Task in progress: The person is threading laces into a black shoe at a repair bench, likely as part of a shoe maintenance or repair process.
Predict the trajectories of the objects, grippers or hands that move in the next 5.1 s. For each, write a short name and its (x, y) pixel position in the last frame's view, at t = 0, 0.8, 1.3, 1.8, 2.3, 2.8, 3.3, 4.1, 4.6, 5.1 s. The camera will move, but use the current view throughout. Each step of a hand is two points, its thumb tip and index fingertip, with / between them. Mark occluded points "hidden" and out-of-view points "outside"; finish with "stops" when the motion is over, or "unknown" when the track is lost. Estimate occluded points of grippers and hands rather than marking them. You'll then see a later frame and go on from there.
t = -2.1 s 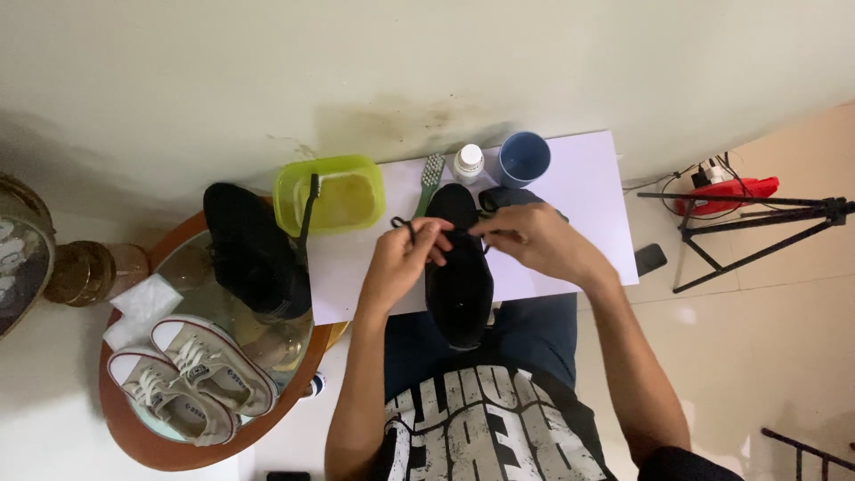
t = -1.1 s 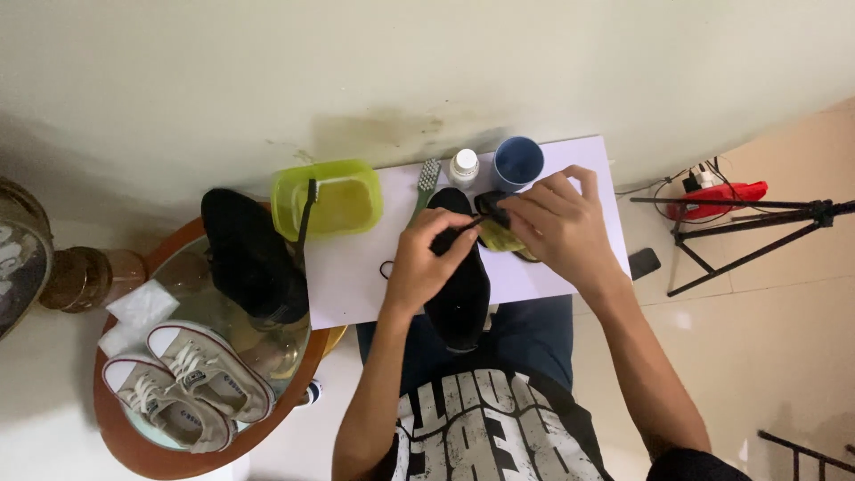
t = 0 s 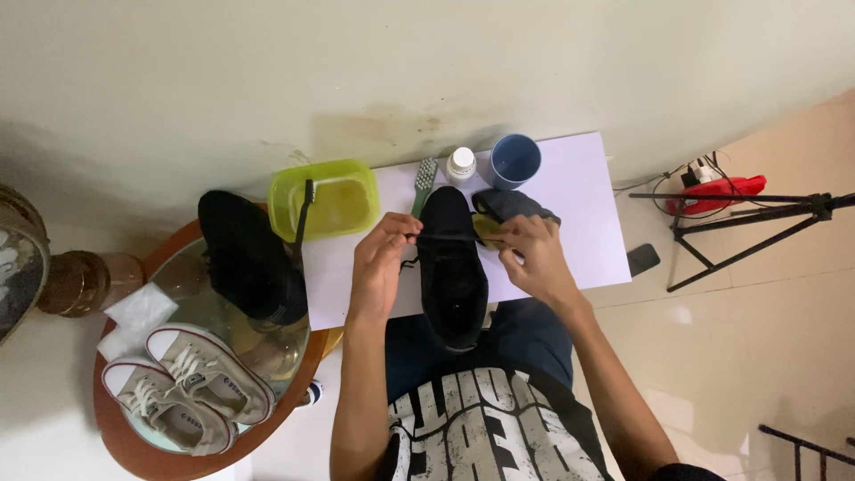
black shoelace: (452, 238) (449, 229) (450, 220) (471, 242) (480, 240) (473, 245) (473, 245) (474, 251) (457, 256) (422, 281)
left hand: (403, 236)/(412, 241) (429, 221)/(438, 231) (405, 206)/(417, 217) (477, 267)/(465, 257) (471, 273)/(467, 267) (467, 270)/(470, 264) (471, 266)/(467, 266) (471, 262)/(468, 267) (420, 255)/(435, 257) (318, 300)/(316, 303)
right hand: (501, 244)/(493, 246) (471, 256)/(466, 220) (491, 237)/(492, 235) (485, 247)/(486, 241) (477, 250)/(481, 243) (479, 253)/(485, 247) (482, 255)/(486, 248) (477, 275)/(483, 259) (483, 269)/(485, 256) (485, 269)/(482, 257)

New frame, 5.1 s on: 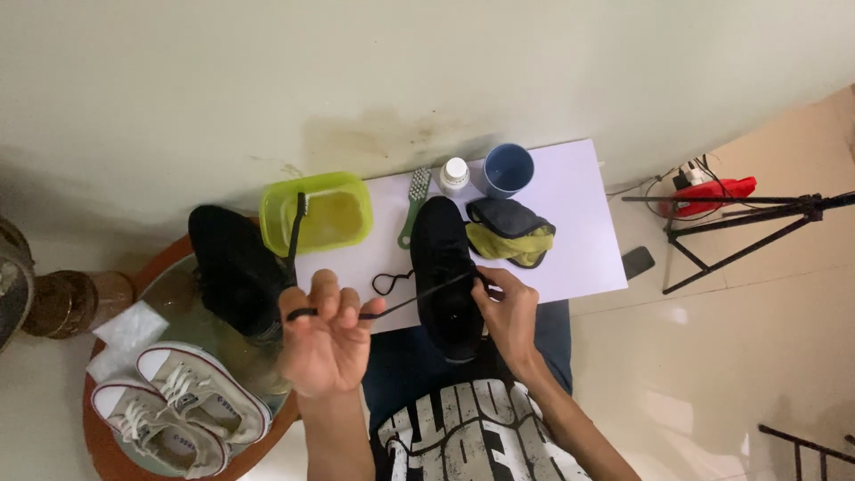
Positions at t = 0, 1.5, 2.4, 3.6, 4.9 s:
black shoelace: (414, 299) (500, 279) (452, 264) (448, 269) (440, 273)
left hand: (307, 322)/(306, 326) (455, 315)/(449, 278) (443, 291)/(437, 276) (442, 286)/(439, 272) (422, 267)/(425, 270)
right hand: (479, 281)/(476, 268) (547, 214)/(537, 221) (462, 255)/(463, 256) (456, 269)/(453, 265) (452, 271)/(455, 264)

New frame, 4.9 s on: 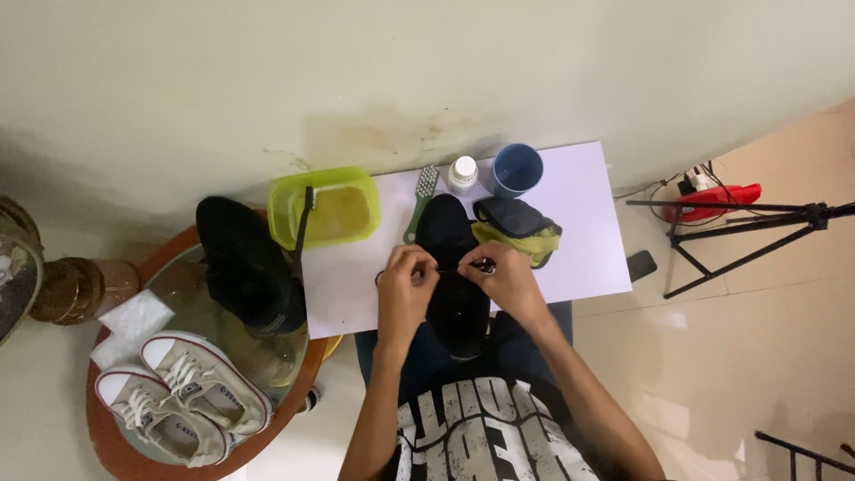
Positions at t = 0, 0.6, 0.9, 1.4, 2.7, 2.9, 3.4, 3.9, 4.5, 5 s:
black shoelace: (448, 270) (450, 270) (446, 264) (370, 261) (435, 276) (435, 280) (431, 278) (455, 271) (439, 272) (450, 272)
left hand: (430, 263)/(433, 266) (449, 277)/(445, 277) (436, 267)/(430, 270) (263, 248)/(271, 246) (429, 276)/(432, 276) (431, 281)/(434, 280) (439, 298)/(433, 283) (437, 298)/(434, 280) (440, 292)/(434, 283) (437, 288)/(431, 278)
right hand: (459, 268)/(462, 261) (458, 266)/(458, 263) (461, 271)/(462, 258) (460, 276)/(453, 254) (442, 285)/(439, 278) (441, 284)/(440, 283) (438, 283)/(442, 286) (507, 269)/(509, 263) (450, 287)/(452, 284) (492, 269)/(492, 288)

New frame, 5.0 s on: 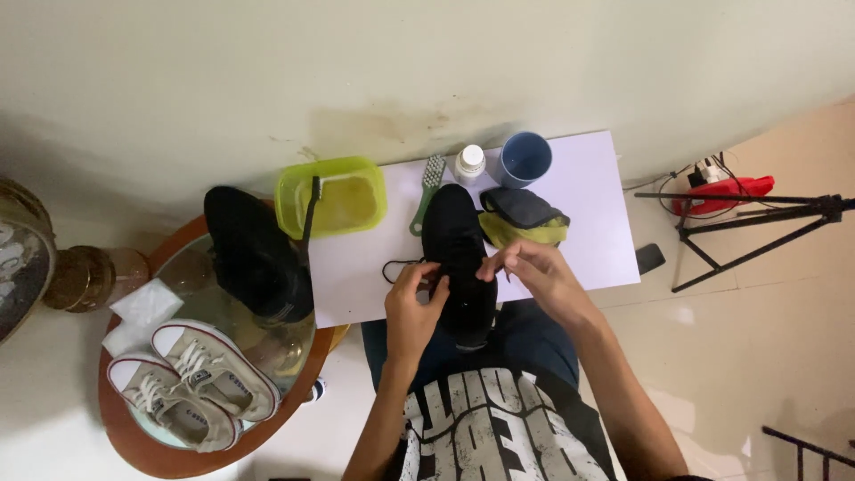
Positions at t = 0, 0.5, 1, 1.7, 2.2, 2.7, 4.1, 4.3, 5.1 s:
black shoelace: (458, 261) (456, 242) (444, 244) (500, 211) (473, 240) (466, 254) (484, 248) (485, 242) (485, 234)
left hand: (445, 277)/(439, 267) (434, 255)/(433, 261) (438, 233)/(441, 248) (469, 271)/(460, 272) (385, 269)/(385, 270) (470, 271)/(472, 250) (470, 282)/(462, 264) (487, 282)/(472, 274) (480, 281)/(477, 275)
right hand: (501, 257)/(501, 277) (476, 208)/(472, 207) (445, 250)/(439, 255) (543, 172)/(532, 175) (582, 192)/(570, 189) (475, 271)/(468, 255) (502, 245)/(492, 231) (503, 249)/(498, 231) (512, 260)/(500, 234)

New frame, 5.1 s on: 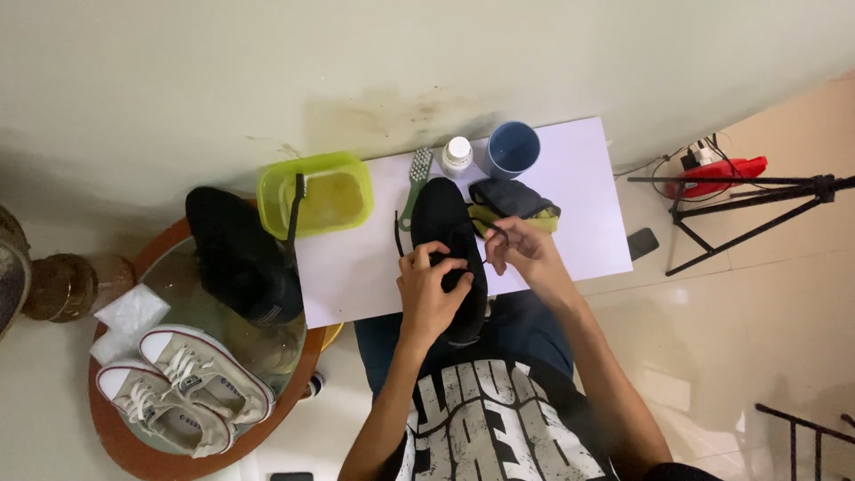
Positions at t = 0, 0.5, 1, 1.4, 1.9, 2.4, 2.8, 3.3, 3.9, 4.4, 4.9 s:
black shoelace: (473, 230) (471, 233) (470, 233) (469, 236) (467, 238) (468, 245) (469, 251) (432, 267) (445, 252) stops
left hand: (470, 277)/(466, 271) (469, 277)/(467, 270) (469, 278)/(466, 270) (467, 275)/(468, 269) (469, 275)/(469, 268) (469, 269)/(466, 268) (461, 264)/(461, 268) (370, 264)/(378, 270) (439, 280)/(428, 236) (410, 273)/(412, 237) (431, 267)/(425, 238)
right hand: (502, 255)/(488, 229) (495, 255)/(474, 236) (494, 257)/(473, 239) (488, 261)/(470, 246) (493, 255)/(479, 244) (476, 262)/(468, 238) (469, 274)/(470, 244) (477, 272)/(476, 246) (472, 269)/(474, 224) (482, 268)/(464, 229) (484, 262)/(471, 221)

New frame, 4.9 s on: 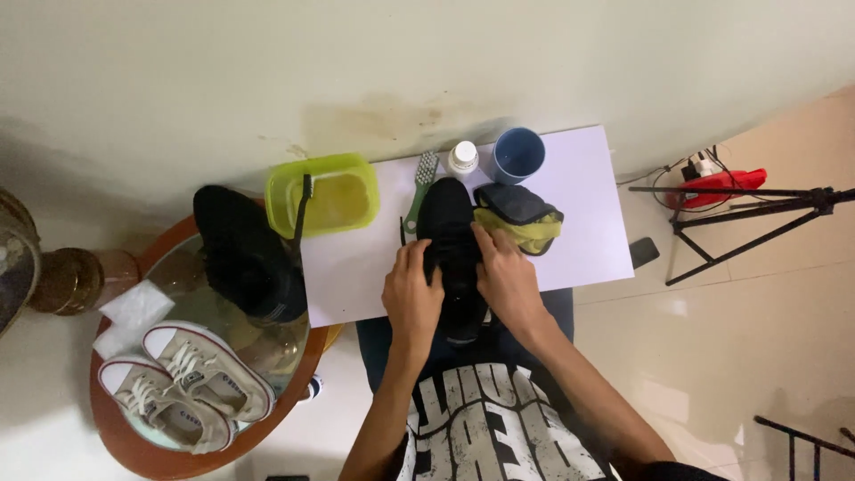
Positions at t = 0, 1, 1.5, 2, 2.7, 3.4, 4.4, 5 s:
black shoelace: (452, 250) (446, 250) (454, 268) (450, 271) (454, 256) (455, 245) stops
left hand: (435, 269)/(429, 240) (438, 270)/(425, 247) (466, 293)/(479, 275) (455, 311)/(474, 310) (441, 270)/(436, 258) (433, 258)/(437, 243) (448, 249)/(445, 251) (446, 250)/(445, 243)
right hand: (487, 265)/(474, 224) (473, 261)/(459, 243) (467, 287)/(464, 284) (487, 287)/(469, 274) (486, 287)/(471, 280) (480, 249)/(478, 248) (471, 257)/(474, 249) (466, 249)/(470, 236)

